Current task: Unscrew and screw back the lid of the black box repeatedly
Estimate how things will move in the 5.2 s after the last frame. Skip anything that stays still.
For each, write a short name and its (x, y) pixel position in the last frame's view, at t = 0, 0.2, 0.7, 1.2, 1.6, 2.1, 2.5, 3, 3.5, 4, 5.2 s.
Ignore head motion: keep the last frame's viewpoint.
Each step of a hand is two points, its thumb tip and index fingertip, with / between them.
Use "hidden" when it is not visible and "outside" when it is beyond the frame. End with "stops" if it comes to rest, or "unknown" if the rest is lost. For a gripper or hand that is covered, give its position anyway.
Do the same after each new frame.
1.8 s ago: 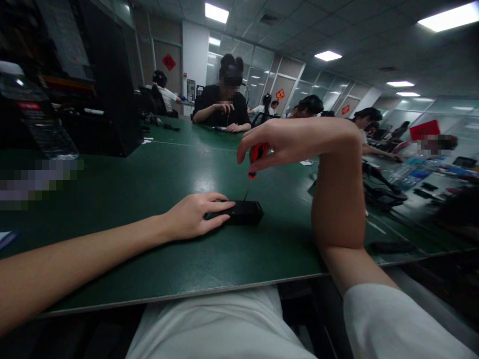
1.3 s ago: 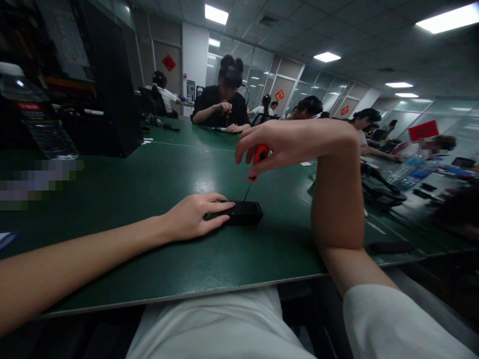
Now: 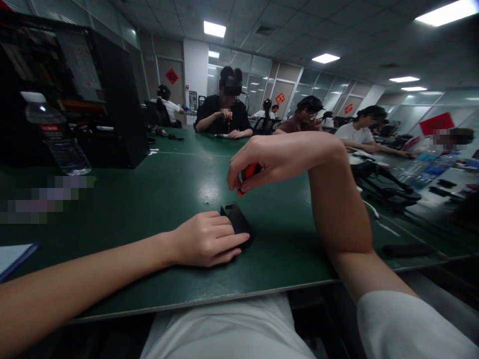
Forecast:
orange and black screwdriver: (244, 184) (240, 188) (235, 180) (239, 184) (262, 190) (310, 211) (299, 212) (269, 208) (249, 202) (251, 201) (253, 198)
black box with green circuit board: (237, 225) (236, 225) (235, 218) (234, 217) (237, 217) (237, 219) (237, 218) (238, 217) (236, 217) (234, 213) (232, 215)
flat black lid: (237, 218) (238, 220) (237, 213) (236, 211) (239, 212) (238, 213) (238, 213) (239, 212) (239, 211) (235, 209) (233, 209)
left hand: (240, 251)/(250, 241) (237, 246)/(248, 243) (236, 243)/(246, 243) (240, 228)/(237, 200) (243, 219)/(241, 211) (243, 218)/(240, 212) (242, 218)/(240, 212) (242, 222)/(240, 210) (241, 220)/(239, 207) (229, 217)/(230, 203) (226, 215)/(226, 202)
right hand: (243, 191)/(231, 195) (238, 194)/(226, 198) (224, 185)/(221, 186) (225, 180)/(228, 183) (249, 196)/(255, 192) (302, 214)/(296, 210) (290, 217)/(287, 212) (263, 216)/(266, 211) (241, 206)/(245, 201) (247, 206)/(248, 201) (251, 201)/(251, 197)

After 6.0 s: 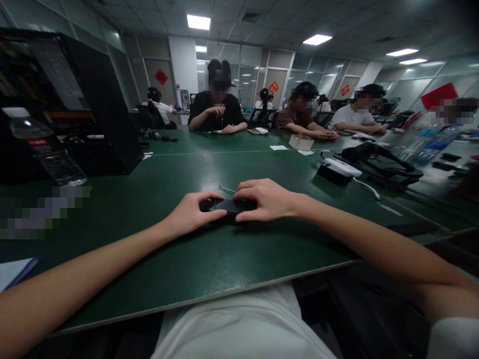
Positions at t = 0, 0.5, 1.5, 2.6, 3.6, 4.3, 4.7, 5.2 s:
flat black lid: (229, 205) (228, 205) (226, 205) (225, 205) (228, 198) (228, 196) stops
left hand: (228, 213)/(225, 202) (227, 215)/(229, 202) (220, 217)/(226, 203) (218, 217)/(225, 202) (219, 199)/(223, 204) (217, 196)/(221, 203) (218, 197)/(221, 200) (221, 219)/(226, 188)
right hand: (236, 220)/(235, 204) (235, 216)/(234, 204) (235, 216)/(234, 203) (234, 216)/(234, 204) (234, 202)/(237, 206) (236, 199)/(236, 199) (236, 200)/(231, 194) (237, 199)/(225, 193)

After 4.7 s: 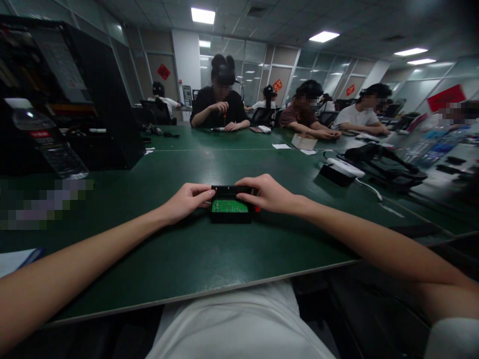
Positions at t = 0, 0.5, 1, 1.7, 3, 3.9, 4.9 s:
black box with green circuit board: (231, 211) (231, 211) (231, 210) (231, 210) (337, 179) (368, 203) (374, 203)
flat black lid: (230, 191) (230, 191) (230, 192) (229, 192) (219, 180) (231, 193) (243, 211)
left hand: (220, 193)/(222, 196) (223, 215)/(227, 185) (223, 217)/(228, 186) (223, 216)/(227, 188) (210, 179)/(211, 184) (219, 190)/(219, 190) (227, 210)/(235, 209)
right hand: (237, 197)/(232, 191) (239, 195)/(227, 190) (242, 197)/(229, 193) (241, 198)/(228, 194) (336, 181)/(336, 163) (359, 192)/(353, 187) (317, 203)/(310, 203)

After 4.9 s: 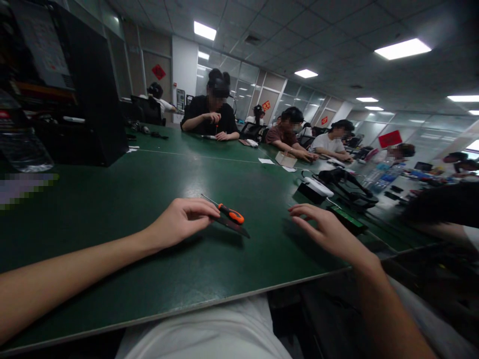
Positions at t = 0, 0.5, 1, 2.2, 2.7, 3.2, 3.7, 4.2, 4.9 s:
flat black lid: (228, 222) (257, 234) (351, 212) (345, 213) (342, 211) (342, 214) stops
black box: (311, 193) (311, 193) (311, 193) (311, 193) (311, 193) (311, 193) (311, 193) (285, 191) (212, 230)
left hand: (213, 220)/(221, 220) (218, 237)/(233, 219) (219, 233)/(230, 233) (219, 236)/(228, 241) (218, 236)/(228, 242) (218, 237)/(228, 243) (218, 236)/(228, 242) (219, 231)/(228, 227) (209, 214)/(222, 214)
right hand: (296, 219)/(290, 217) (254, 242)/(248, 231) (348, 215)/(349, 212) (340, 210)/(340, 210) (329, 198)/(335, 208) (326, 196)/(334, 208) (309, 192)/(314, 192) (287, 195)/(294, 192) (224, 244)/(229, 232)

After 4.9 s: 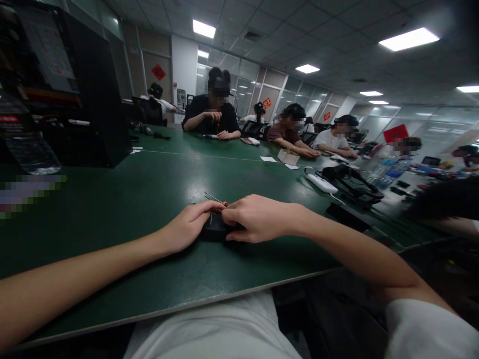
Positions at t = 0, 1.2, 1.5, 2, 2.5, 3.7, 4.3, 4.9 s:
orange and black screwdriver: (219, 201) (230, 208) (236, 194) (260, 182) (261, 184) (247, 178) (248, 177) (251, 177)
black box: (217, 227) (226, 228) stops
left hand: (213, 212)/(226, 212) (225, 229)/(228, 218) (226, 231)/(231, 217) (229, 232)/(235, 219) (229, 231)/(235, 218) (228, 232)/(233, 216) (227, 237)/(229, 219) (227, 238)/(229, 214)
right hand: (229, 241)/(233, 229) (233, 217)/(226, 207) (239, 196)/(236, 188) (270, 173)/(267, 155) (270, 175)/(268, 158) (238, 184)/(239, 146) (242, 187)/(249, 150) (242, 190)/(251, 148)

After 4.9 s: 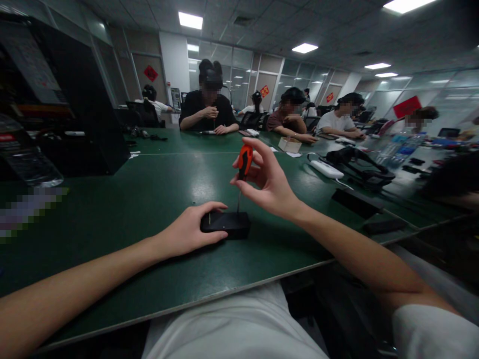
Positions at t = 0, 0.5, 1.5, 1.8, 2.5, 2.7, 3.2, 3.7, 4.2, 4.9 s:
orange and black screwdriver: (242, 172) (242, 179) (235, 183) (235, 183) (241, 184) (238, 194) (262, 193) (262, 195) (263, 200) (273, 217)
black box: (227, 224) (227, 223) (226, 223) (229, 224) (228, 226) (217, 227) stops
left hand: (227, 234)/(228, 210) (228, 235)/(226, 219) (226, 235)/(228, 214) (229, 224)/(237, 222) (228, 228)/(235, 217) (216, 230)/(226, 212) (226, 236)/(225, 223) stops
right hand: (234, 185)/(240, 140) (235, 199)/(251, 140) (231, 200)/(237, 149) (228, 204)/(235, 150) (235, 195)/(245, 163) (233, 205)/(242, 190) (259, 200)/(255, 198) (261, 202)/(257, 200) (261, 211)/(256, 208) (265, 220)/(261, 222)

